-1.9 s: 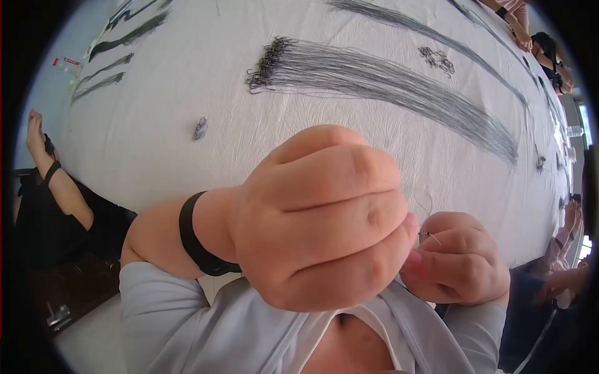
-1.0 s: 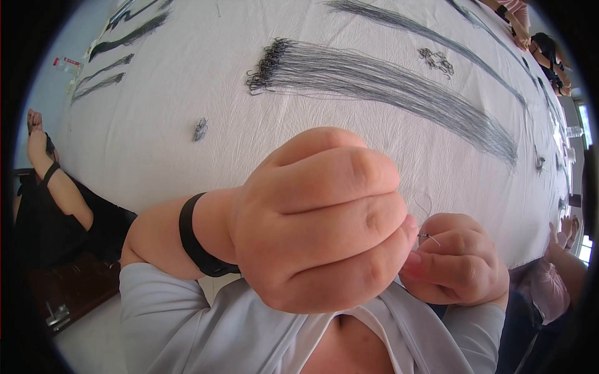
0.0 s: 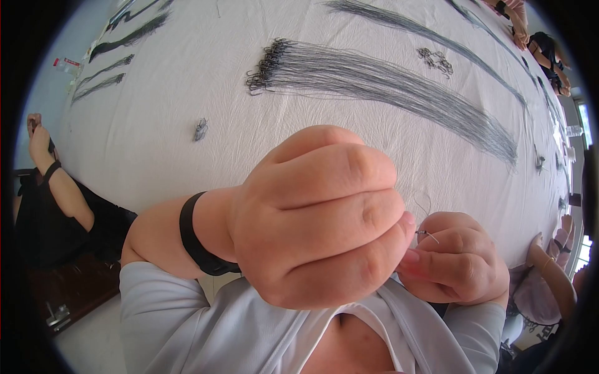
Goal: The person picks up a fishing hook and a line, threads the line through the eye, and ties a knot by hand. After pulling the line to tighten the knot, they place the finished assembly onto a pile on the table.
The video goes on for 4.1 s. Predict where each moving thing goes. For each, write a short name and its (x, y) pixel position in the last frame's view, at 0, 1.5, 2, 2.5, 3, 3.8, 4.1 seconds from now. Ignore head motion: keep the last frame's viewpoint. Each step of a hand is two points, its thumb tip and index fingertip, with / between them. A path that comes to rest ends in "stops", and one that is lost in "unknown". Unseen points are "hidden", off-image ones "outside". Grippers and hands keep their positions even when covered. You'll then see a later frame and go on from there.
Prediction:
small metal fishing hook: (420, 232) (408, 166) (411, 161) (411, 173) (399, 168) (396, 140) (402, 142)
thin fishing line strand: (428, 206) (404, 199) (392, 225) (390, 243) (387, 229) (398, 205) (398, 207)
left hand: (398, 230)/(400, 229) (379, 161)/(396, 167) (378, 160)/(398, 165) (385, 173)/(401, 171) (385, 177)/(385, 173) (378, 150)/(381, 148) (383, 152)/(390, 150)
right hand: (392, 264)/(406, 258) (410, 180)/(414, 176) (414, 167)/(403, 149) (419, 175)/(419, 165) (408, 178)/(409, 171) (416, 167)/(415, 160) (413, 168)/(414, 166)

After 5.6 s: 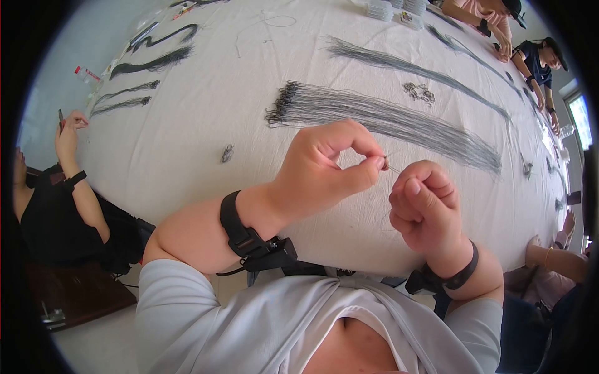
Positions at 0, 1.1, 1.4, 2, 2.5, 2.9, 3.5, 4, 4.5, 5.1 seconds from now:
small metal fishing hook: (385, 157) (312, 67) (332, 80) (351, 105) (385, 166) (389, 179) (386, 159) (387, 161) (388, 160) (394, 175)
thin fishing line strand: (393, 174) (343, 171) (347, 178) (353, 189) (348, 217) (347, 218) (349, 229) (348, 228) (357, 215) (351, 225)
left hand: (371, 164)/(379, 164) (302, 65)/(310, 69) (322, 79)/(333, 79) (343, 104)/(347, 104) (380, 165)/(382, 166) (383, 178)/(385, 180) (379, 162)/(384, 164) (379, 166)/(384, 168) (379, 161)/(385, 164) (386, 175)/(389, 178)
right hand: (412, 181)/(401, 188) (376, 256)/(375, 249) (360, 275)/(351, 271) (363, 291)/(358, 289) (407, 173)/(399, 146) (402, 182)/(399, 169) (390, 187)/(389, 171) (389, 193)/(390, 176) (411, 178)/(414, 167) (394, 187)/(410, 172)

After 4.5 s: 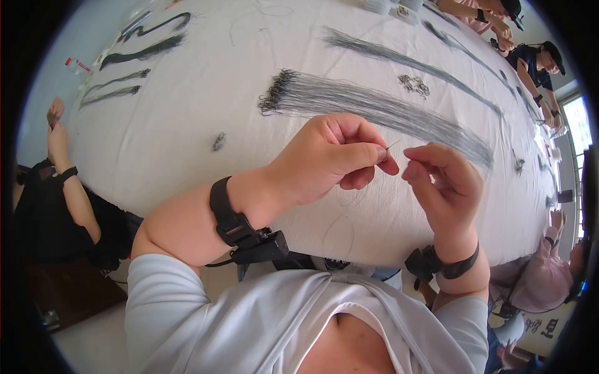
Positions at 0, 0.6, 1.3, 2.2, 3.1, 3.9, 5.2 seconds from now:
small metal fishing hook: (387, 149) (393, 164) (391, 172) (394, 187) (388, 218) (370, 123) (364, 114)
thin fishing line strand: (356, 204) (349, 214) (345, 217) (341, 223) (447, 174) (375, 173) (374, 174)
left hand: (379, 149)/(384, 153) (385, 164)/(388, 166) (387, 171)/(388, 174) (386, 193)/(386, 193) (381, 217)/(381, 221) (359, 122)/(364, 128) (354, 114)/(360, 118)
right hand: (409, 167)/(413, 157) (392, 176)/(409, 161) (402, 174)/(402, 165) (396, 184)/(410, 192) (512, 116)/(515, 118) (378, 189)/(393, 168) (383, 220)/(383, 219)

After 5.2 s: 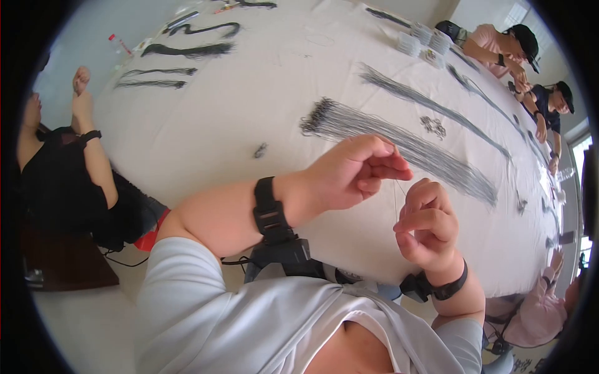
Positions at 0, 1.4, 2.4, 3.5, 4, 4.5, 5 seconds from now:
small metal fishing hook: (394, 147) (417, 152) (422, 166) (426, 175) (429, 187) (435, 212) (431, 202)
thin fishing line strand: (397, 194) (408, 195) (409, 208) (418, 207) (419, 218) (438, 199) (434, 191)
left hand: (386, 146)/(391, 149) (410, 148)/(413, 152) (416, 162)/(420, 166) (421, 171)/(426, 170) (423, 184)/(426, 186) (428, 210)/(430, 211) (426, 199)/(426, 203)

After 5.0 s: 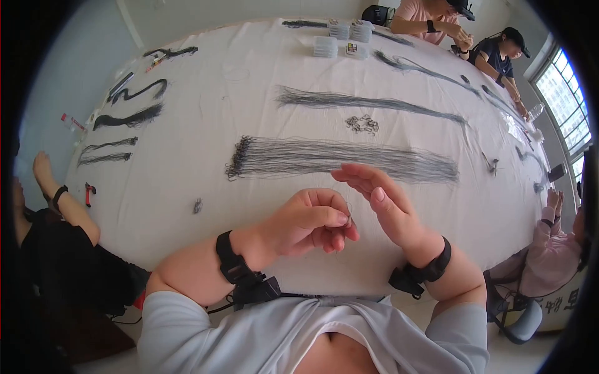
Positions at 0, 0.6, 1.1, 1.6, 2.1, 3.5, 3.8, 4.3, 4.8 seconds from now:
small metal fishing hook: (349, 217) (345, 215) (351, 223) (349, 216) (348, 215) (348, 226) (353, 240) (344, 206) (348, 225)
thin fishing line strand: (349, 205) (349, 212) (364, 222) (353, 213) (351, 212) (383, 187) (400, 196) (388, 180) (348, 212)
left hand: (342, 216)/(342, 219) (335, 212)/(340, 212) (345, 221)/(346, 224) (343, 216)/(345, 218) (343, 215)/(343, 219) (342, 227)/(343, 229) (345, 240)/(347, 243) (340, 210)/(340, 212) (343, 232)/(344, 231)
right hand: (374, 186)/(350, 171) (355, 211)/(352, 215) (364, 190)/(364, 166) (357, 209)/(353, 203) (360, 213)/(358, 208) (423, 143)/(422, 139) (457, 128)/(456, 125) (436, 152)/(436, 142) (354, 209)/(346, 205)

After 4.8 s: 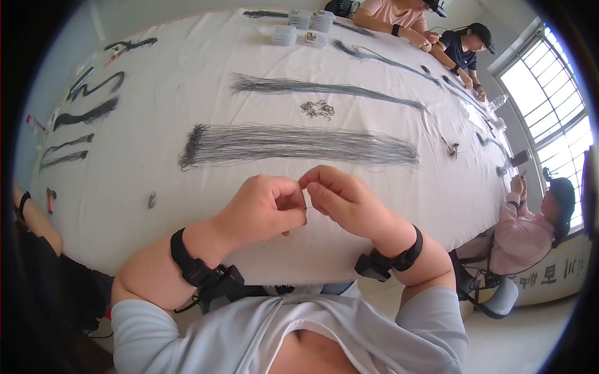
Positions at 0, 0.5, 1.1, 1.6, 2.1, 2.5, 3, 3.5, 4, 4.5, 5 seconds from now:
small metal fishing hook: (306, 209) (305, 199) (308, 193) (307, 190) (308, 193) (309, 194) (309, 195) (308, 198) (312, 196) (315, 201) (320, 214)
thin fishing line strand: (305, 194) (307, 196) (311, 194) (310, 190) (311, 193) (312, 193) (314, 195) (313, 197) (316, 194) (318, 203) (324, 212)
left hand: (301, 215)/(302, 215) (298, 205)/(298, 205) (301, 203)/(300, 197) (301, 200)/(301, 195) (303, 202)/(304, 196) (303, 202)/(302, 196) (301, 202)/(301, 197) (299, 205)/(304, 198) (297, 204)/(302, 200) (299, 208)/(307, 204) (300, 217)/(308, 208)
right hand: (311, 191)/(303, 187) (312, 201)/(313, 197) (316, 193)/(317, 193) (317, 192)/(317, 189) (318, 194)/(318, 191) (318, 196)/(318, 191) (316, 198)/(318, 193) (317, 200)/(317, 195) (318, 204)/(319, 192) (322, 208)/(324, 198) (324, 217)/(326, 208)

